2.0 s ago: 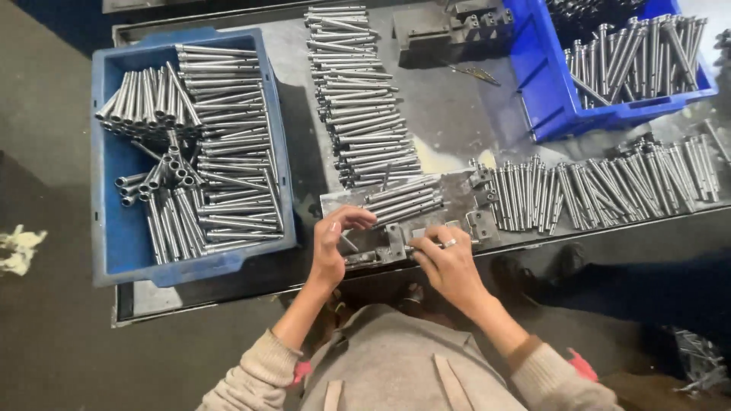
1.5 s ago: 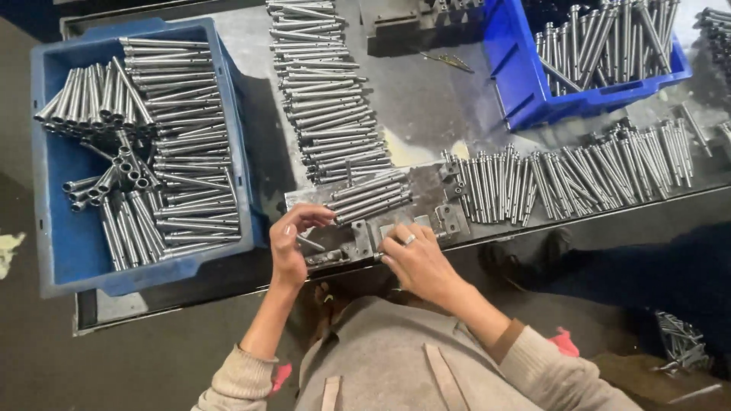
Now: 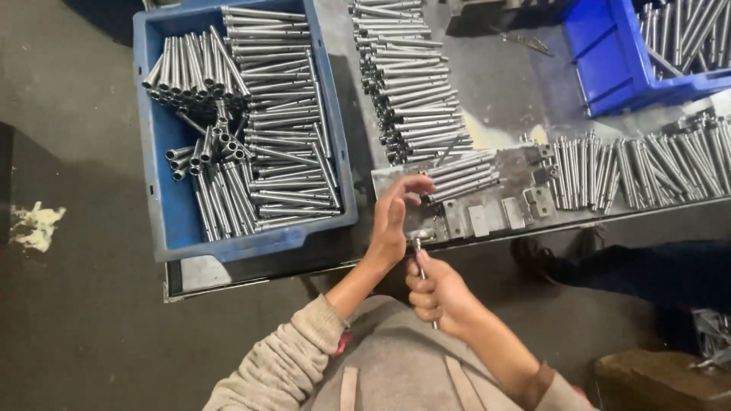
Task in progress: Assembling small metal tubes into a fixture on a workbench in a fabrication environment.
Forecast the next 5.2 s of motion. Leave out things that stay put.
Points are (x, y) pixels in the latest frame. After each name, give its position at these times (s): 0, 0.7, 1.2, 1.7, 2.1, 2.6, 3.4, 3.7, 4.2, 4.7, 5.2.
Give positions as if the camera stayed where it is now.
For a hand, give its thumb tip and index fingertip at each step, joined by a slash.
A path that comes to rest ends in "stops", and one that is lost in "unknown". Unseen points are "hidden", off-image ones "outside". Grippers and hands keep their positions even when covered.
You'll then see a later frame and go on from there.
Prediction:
small steel tube: (426, 283) (442, 280) (510, 217) (527, 254) hidden hidden hidden hidden hidden hidden hidden
bundle of steel tubes: (292, 196) (292, 196) (292, 196) (292, 196) (292, 196) (292, 196) (290, 172) (290, 173) (284, 107) (414, 188) (419, 200)
left hand: (396, 197)/(433, 180) (401, 192)/(437, 189) (403, 194)/(434, 188) (403, 191)/(431, 184) (406, 202)/(424, 189) (282, 319)/(325, 301) (226, 216)/(242, 225) (232, 214)/(247, 222) (300, 191)/(226, 139) (448, 227)/(405, 158) (450, 214)/(437, 175)
right hand: (420, 248)/(412, 270) (436, 246)/(429, 269) (491, 220)/(491, 210) (495, 263)/(495, 256) (565, 167)/(584, 126) (285, 228)/(247, 134) (284, 202)/(278, 156) (281, 201)/(279, 165) (248, 145)/(248, 105) (391, 219)/(400, 154) (445, 209)/(435, 196)

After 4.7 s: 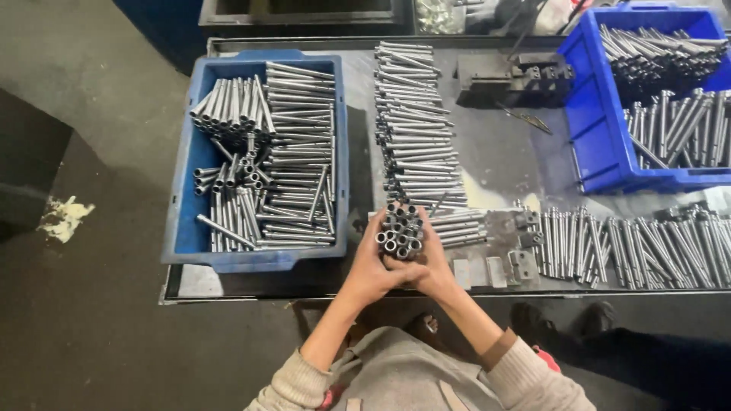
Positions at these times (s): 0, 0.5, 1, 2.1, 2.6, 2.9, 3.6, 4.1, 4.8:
bundle of steel tubes: (401, 234) (406, 247) (400, 225) (385, 239) (395, 240) (398, 237) (394, 246) (383, 239) (385, 241)
small steel tube: hidden (437, 255) (479, 245) (475, 271) (485, 285) (480, 268) hidden hidden hidden
small steel tube: hidden hidden hidden hidden hidden hidden (428, 251) (402, 324) (362, 341)
left hand: (425, 274)/(395, 206) (429, 263)/(420, 225) (422, 241)/(415, 214) (410, 250)/(398, 223) (420, 249)/(406, 224) (422, 245)/(408, 224) (423, 256)/(404, 233) (410, 249)/(399, 229) (416, 254)/(399, 240)
right hand: (373, 258)/(390, 202) (429, 259)/(420, 245) (484, 232)/(485, 229) (457, 273)/(458, 265) (455, 281)/(458, 279) (450, 272)/(455, 270) (420, 260)/(416, 233) (399, 291)/(393, 310) (351, 339)/(361, 360)

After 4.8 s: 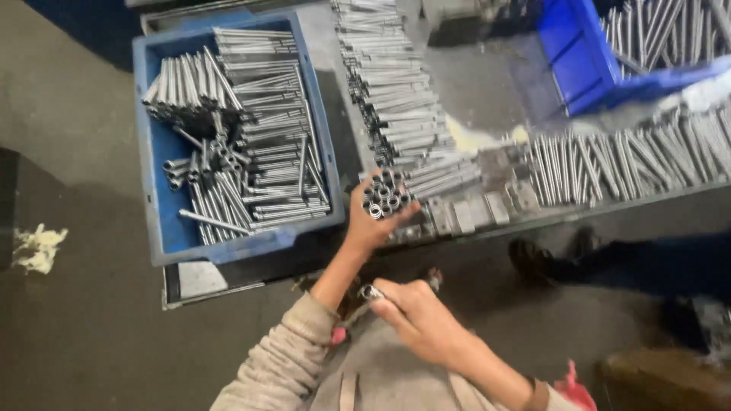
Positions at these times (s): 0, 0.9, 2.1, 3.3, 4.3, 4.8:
small steel tube: hidden hidden hidden hidden (412, 277) (486, 218)
right hand: (371, 298)/(385, 316) (545, 198)/(544, 191) (405, 246)/(402, 270) (576, 162)/(601, 130) (406, 249)/(400, 268) (478, 219)/(472, 209)

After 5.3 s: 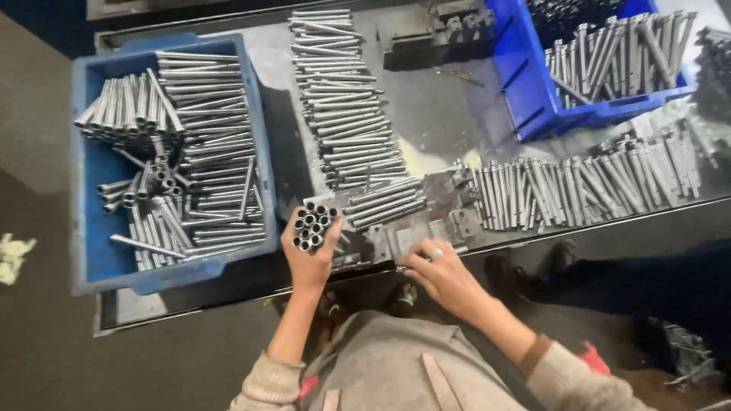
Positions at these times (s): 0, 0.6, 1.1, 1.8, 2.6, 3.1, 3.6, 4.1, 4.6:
bundle of steel tubes: (313, 226) (316, 236) (305, 224) (304, 229) (317, 228) (321, 241) (312, 236) (305, 245) (316, 234)
small steel tube: hidden (356, 236) (350, 305) (318, 332) (435, 272) hidden hidden hidden hidden
small steel tube: hidden hidden hidden hidden hidden hidden (351, 307) (360, 296) (421, 246)
left hand: (343, 220)/(333, 218) (352, 240)/(334, 222) (333, 225)/(318, 223) (340, 228)/(323, 224) (355, 223)/(337, 227) (356, 237)/(337, 224) (337, 232)/(325, 223) (334, 234)/(324, 231) (342, 229)/(332, 223)
right hand: (402, 271)/(403, 264) (352, 239)/(339, 219) (343, 274)/(344, 302) (323, 320)/(326, 324) (419, 271)/(421, 266) (394, 229)/(392, 208) (343, 283)/(332, 301) (361, 296)/(353, 296) (390, 256)/(398, 255)

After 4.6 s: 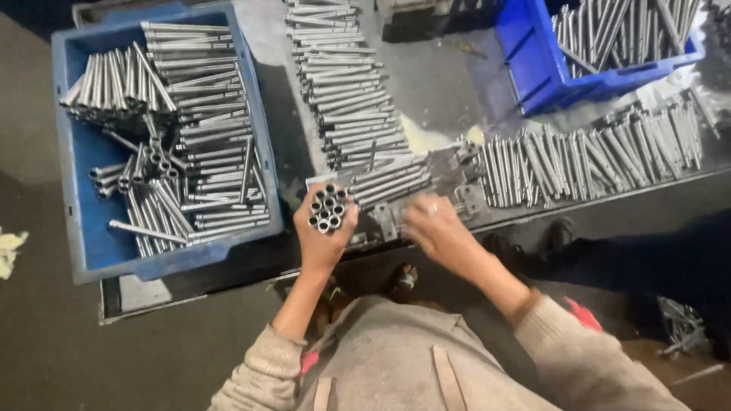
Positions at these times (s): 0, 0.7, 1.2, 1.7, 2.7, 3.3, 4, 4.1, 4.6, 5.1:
bundle of steel tubes: (328, 209) (327, 216) (311, 207) (313, 216) (322, 218) (313, 222) (314, 215) (318, 217) stops
small steel tube: hidden (352, 206) (350, 286) (342, 290) (537, 161) (526, 184) hidden hidden hidden hidden
small steel tube: hidden hidden hidden hidden hidden (404, 197) (327, 306) (363, 286) (430, 218) (431, 222)
left hand: (354, 203)/(344, 197) (365, 211)/(350, 201) (338, 199)/(329, 197) (343, 205)/(333, 198) (349, 201)/(344, 200) (344, 207)/(335, 209) (341, 210)/(334, 208) (345, 210)/(337, 204) (352, 208)/(343, 198) (349, 202)/(342, 200)
right hand: (401, 231)/(409, 230) (359, 216)/(342, 202) (352, 254)/(350, 279) (345, 266)/(342, 287) (519, 165)/(526, 157) (386, 212)/(377, 211) (322, 305)/(340, 326) (365, 283)/(356, 277) (399, 228)/(404, 227) (399, 232)/(405, 227)

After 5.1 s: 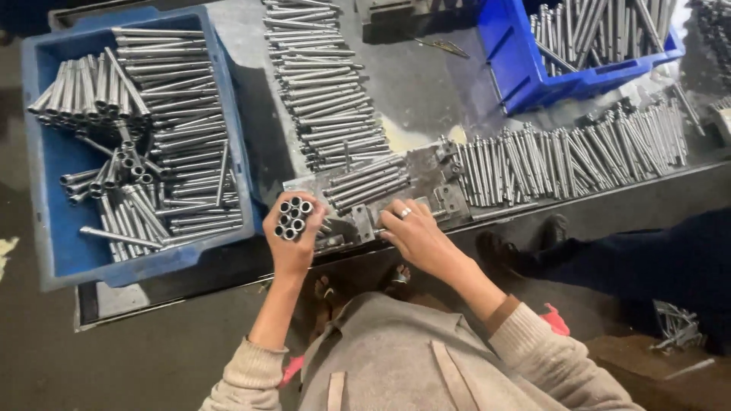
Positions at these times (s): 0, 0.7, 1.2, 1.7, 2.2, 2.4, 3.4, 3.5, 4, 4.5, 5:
bundle of steel tubes: (294, 218) (288, 216) (288, 218) (290, 216) (301, 218) (288, 221) (290, 220) (291, 217) (291, 211) (310, 221) (279, 218)
small steel tube: (411, 223) (497, 212) hidden hidden hidden hidden hidden hidden hidden hidden hidden
small steel tube: hidden hidden hidden hidden (332, 214) (356, 204) (397, 230) (406, 218) (454, 215) hidden hidden
small steel tube: hidden hidden hidden hidden hidden hidden hidden hidden hidden (356, 221) (336, 285)
left hand: (322, 204)/(315, 202) (321, 204)/(316, 204) (318, 203)/(314, 204) (314, 202)/(314, 203) (326, 214)/(319, 201) (316, 208)/(311, 211) (320, 212)/(312, 213) (321, 214)/(313, 210) (318, 206)/(311, 199) (332, 213)/(320, 205) (304, 208)/(305, 206)
right hand: (379, 233)/(385, 228) (491, 205)/(492, 195) (500, 219)/(484, 210) (559, 131)/(550, 122) (335, 225)/(323, 206) (345, 217)/(340, 217) (383, 241)/(378, 237) (388, 228)/(385, 219) (438, 221)/(434, 224) (359, 215)/(353, 198) (327, 263)/(323, 285)

